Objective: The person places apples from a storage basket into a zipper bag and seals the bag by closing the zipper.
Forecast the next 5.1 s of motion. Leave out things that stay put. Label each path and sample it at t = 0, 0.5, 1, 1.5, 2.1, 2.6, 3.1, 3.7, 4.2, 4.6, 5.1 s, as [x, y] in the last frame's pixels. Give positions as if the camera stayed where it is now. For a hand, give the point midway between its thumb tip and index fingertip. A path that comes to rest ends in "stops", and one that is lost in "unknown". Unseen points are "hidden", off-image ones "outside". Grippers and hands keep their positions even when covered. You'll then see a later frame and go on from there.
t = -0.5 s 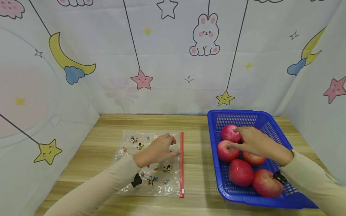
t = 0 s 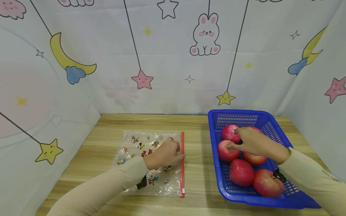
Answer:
small pinkish-red apple: [228, 151] [228, 151] [228, 151] [228, 150] [228, 151] [229, 150] [232, 145] [234, 138] [233, 133] [232, 131] [223, 129]
left hand: [178, 153] [180, 157] [180, 156] [180, 155] [179, 153] [178, 153] [178, 151] [176, 150] [175, 147] [173, 144] [173, 142]
right hand: [226, 141] [227, 144] [225, 147] [222, 150] [221, 153] [223, 152] [226, 147] [228, 138] [228, 133] [225, 130] [217, 128]

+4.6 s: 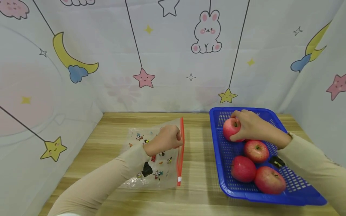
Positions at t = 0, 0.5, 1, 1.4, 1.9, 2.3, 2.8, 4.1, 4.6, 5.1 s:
clear zipper bag with cartoon print and red zipper: [152, 157] [154, 156] [153, 156] [155, 155] [155, 154] [156, 154] [157, 153] [160, 149] [159, 148] [162, 149]
small pinkish-red apple: [233, 129] [225, 126] [209, 126] [198, 128] [191, 128] [191, 128] [193, 129] [186, 128] [183, 129] [179, 148]
left hand: [175, 141] [174, 140] [175, 140] [176, 139] [177, 138] [178, 136] [177, 134] [172, 124] [170, 122] [168, 122]
right hand: [226, 128] [218, 125] [202, 125] [193, 127] [186, 128] [186, 129] [188, 129] [182, 128] stops

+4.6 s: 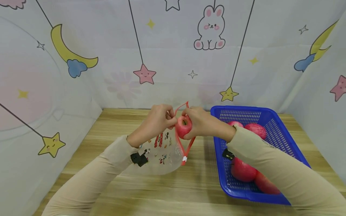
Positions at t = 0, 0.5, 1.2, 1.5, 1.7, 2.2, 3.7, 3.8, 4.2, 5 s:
small pinkish-red apple: [184, 127] [180, 146] stops
right hand: [180, 127] [182, 128] [201, 125] [211, 125] [219, 127] [234, 131] [252, 147] [252, 147] [252, 149] [251, 150]

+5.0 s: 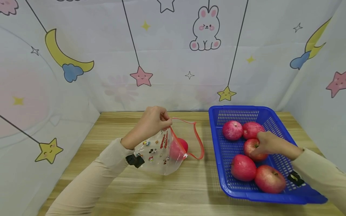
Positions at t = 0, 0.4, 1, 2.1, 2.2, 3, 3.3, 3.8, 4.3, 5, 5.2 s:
red and yellow streaked apple: [256, 150] [256, 150] [258, 147] [253, 136] [252, 136] [240, 131] [231, 129] [215, 128] [201, 130] [191, 132] [189, 131]
right hand: [250, 150] [251, 149] [253, 146] [247, 134] [246, 133] [234, 129] [225, 127] [209, 126] [196, 127] [188, 131] [186, 131]

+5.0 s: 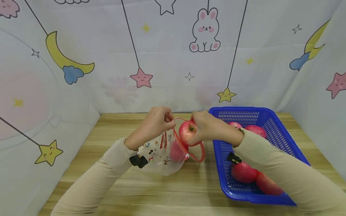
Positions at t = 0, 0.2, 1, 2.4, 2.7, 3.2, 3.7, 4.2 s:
small pinkish-red apple: [179, 151] [179, 151] [179, 151] [179, 151] [179, 151] [173, 147] stops
red and yellow streaked apple: [190, 133] [189, 132] [186, 132] [180, 129] [177, 131] [162, 136] [159, 136] [156, 138]
left hand: [170, 122] [170, 122] [169, 123] [167, 123] [167, 123] [165, 121] [167, 117] [165, 114]
right hand: [188, 133] [186, 132] [184, 132] [177, 130] [179, 130] [189, 128] [200, 126] [218, 126]

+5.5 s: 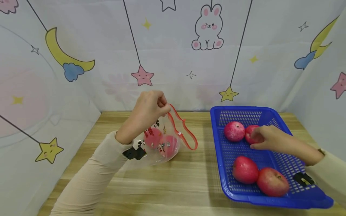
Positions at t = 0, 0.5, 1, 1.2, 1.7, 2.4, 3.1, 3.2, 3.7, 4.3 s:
clear zipper bag with cartoon print and red zipper: [156, 143] [157, 145] [158, 148] stops
deep red apple: [245, 170] [245, 170] [245, 170] [245, 170] [245, 170] [245, 170] [246, 169] [246, 169] [247, 164] [247, 158]
left hand: [164, 108] [166, 112] [169, 116] [169, 117] [168, 119] stops
right hand: [245, 144] [240, 159] [241, 165] [240, 165] [240, 166] [238, 167] [238, 168] [238, 168] [239, 162] [238, 157]

